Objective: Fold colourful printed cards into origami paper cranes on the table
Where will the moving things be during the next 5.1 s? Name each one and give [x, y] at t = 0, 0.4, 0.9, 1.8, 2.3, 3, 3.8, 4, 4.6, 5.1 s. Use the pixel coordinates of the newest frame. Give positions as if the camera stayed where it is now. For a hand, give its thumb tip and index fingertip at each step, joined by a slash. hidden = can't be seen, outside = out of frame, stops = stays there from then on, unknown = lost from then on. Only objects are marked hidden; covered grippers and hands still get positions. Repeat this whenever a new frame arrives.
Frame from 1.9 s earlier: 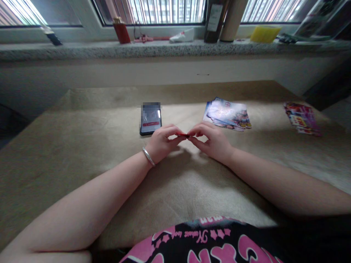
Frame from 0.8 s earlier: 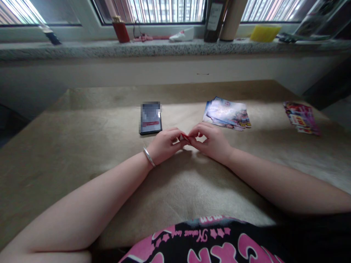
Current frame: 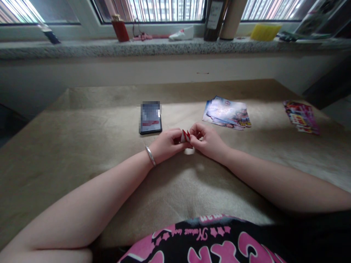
left hand: [191, 145]/[183, 147] [189, 144]/[181, 148] [189, 142]/[188, 147] [190, 136]/[188, 135] [192, 141]/[188, 132] [189, 137]/[188, 135] [190, 136]/[188, 137] [190, 134]/[188, 134] [192, 138]/[188, 127] [192, 140]/[190, 139]
right hand: [191, 139]/[192, 139] [187, 138]/[187, 137] [189, 131]/[191, 136] [189, 137]/[191, 135] [188, 139]/[191, 140] [189, 138]/[191, 138] [190, 139]/[191, 139] [189, 137]/[191, 138] [189, 133]/[192, 134] [191, 133]/[192, 127]

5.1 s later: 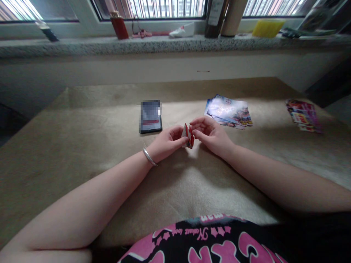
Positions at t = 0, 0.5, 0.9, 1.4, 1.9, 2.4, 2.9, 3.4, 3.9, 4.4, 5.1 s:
red and white origami paper crane: [188, 136] [189, 140] [189, 140] [187, 141] [187, 142] [186, 141] [184, 137] [183, 136] stops
right hand: [191, 132]/[193, 126] [193, 137]/[192, 133] [193, 137]/[192, 133] [191, 138]/[192, 135] [196, 140]/[193, 139] [194, 139]/[193, 140] [193, 136]/[192, 138] [191, 137]/[193, 139] [191, 139]/[194, 141] [188, 139]/[192, 138] [189, 135]/[191, 137]

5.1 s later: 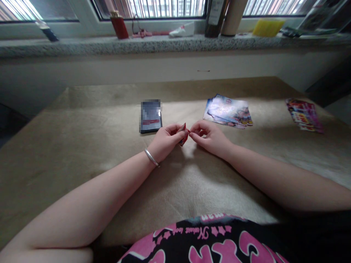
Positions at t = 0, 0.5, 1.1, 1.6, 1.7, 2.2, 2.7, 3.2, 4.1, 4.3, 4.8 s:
red and white origami paper crane: [184, 134] [185, 133] [187, 130] [187, 131] [188, 130] [188, 133] [189, 135] [189, 133] [189, 129] stops
left hand: [193, 133]/[188, 136] [192, 133]/[189, 133] [189, 135]/[186, 134] [189, 136]/[188, 133] [189, 136]/[189, 132] [188, 137]/[188, 130] [189, 137]/[187, 133] [187, 135]/[181, 129] [188, 135]/[188, 131] [189, 135]/[187, 133] [186, 130]/[183, 133]
right hand: [189, 135]/[192, 137] [188, 139]/[187, 139] [190, 136]/[193, 138] [191, 136]/[195, 137] [191, 136]/[196, 137] [194, 128]/[192, 131] [193, 129]/[193, 132] [191, 131]/[193, 132] stops

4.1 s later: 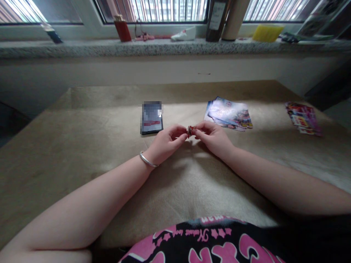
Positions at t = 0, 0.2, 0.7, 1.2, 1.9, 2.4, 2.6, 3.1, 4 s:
left hand: [190, 137]/[190, 133] [191, 137]/[188, 135] [188, 132]/[184, 135] [187, 132]/[184, 135] [189, 135]/[186, 138] [181, 128]/[173, 132] [182, 130]/[175, 133] [189, 134]/[188, 138] [186, 132]/[184, 134]

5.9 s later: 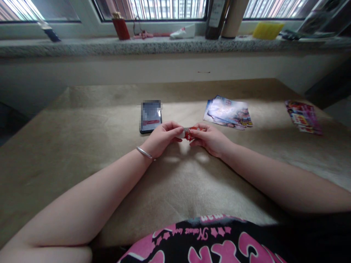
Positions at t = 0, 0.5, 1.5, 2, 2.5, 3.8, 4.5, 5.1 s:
red and white origami paper crane: [187, 133] [187, 132] [188, 129] [189, 127] [188, 128] [189, 127] [188, 125] [186, 121]
left hand: [187, 130]/[182, 131] [186, 130]/[179, 133] [184, 125]/[182, 132] [184, 125]/[181, 131] [183, 126]/[183, 131] [184, 127]/[181, 131] [182, 121]/[180, 128] [176, 114]/[169, 130]
right hand: [188, 131]/[193, 133] [188, 130]/[192, 132] [190, 127]/[187, 128] [192, 126]/[188, 127] [190, 127]/[187, 127] [192, 127]/[191, 125] [194, 125]/[188, 122] [197, 118]/[195, 121]

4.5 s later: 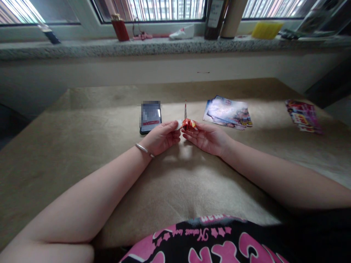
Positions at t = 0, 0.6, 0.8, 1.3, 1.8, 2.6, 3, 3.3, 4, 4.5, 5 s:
red and white origami paper crane: [188, 125] [185, 121] [188, 121] [186, 123] [187, 125] [180, 109] [171, 103] stops
left hand: [181, 121]/[180, 128] [175, 114]/[168, 131] [174, 115]/[168, 130] [177, 121]/[175, 131] [186, 131]/[183, 139] [182, 139]/[180, 140] stops
right hand: [193, 125]/[188, 122] [196, 118]/[195, 121] [199, 116]/[200, 122] [200, 116]/[203, 122] [189, 126]/[194, 126] [184, 110]/[184, 107] [174, 104]/[174, 103] [173, 108]/[173, 103] [192, 132]/[187, 120] [214, 117]/[214, 111] [217, 117]/[217, 119]

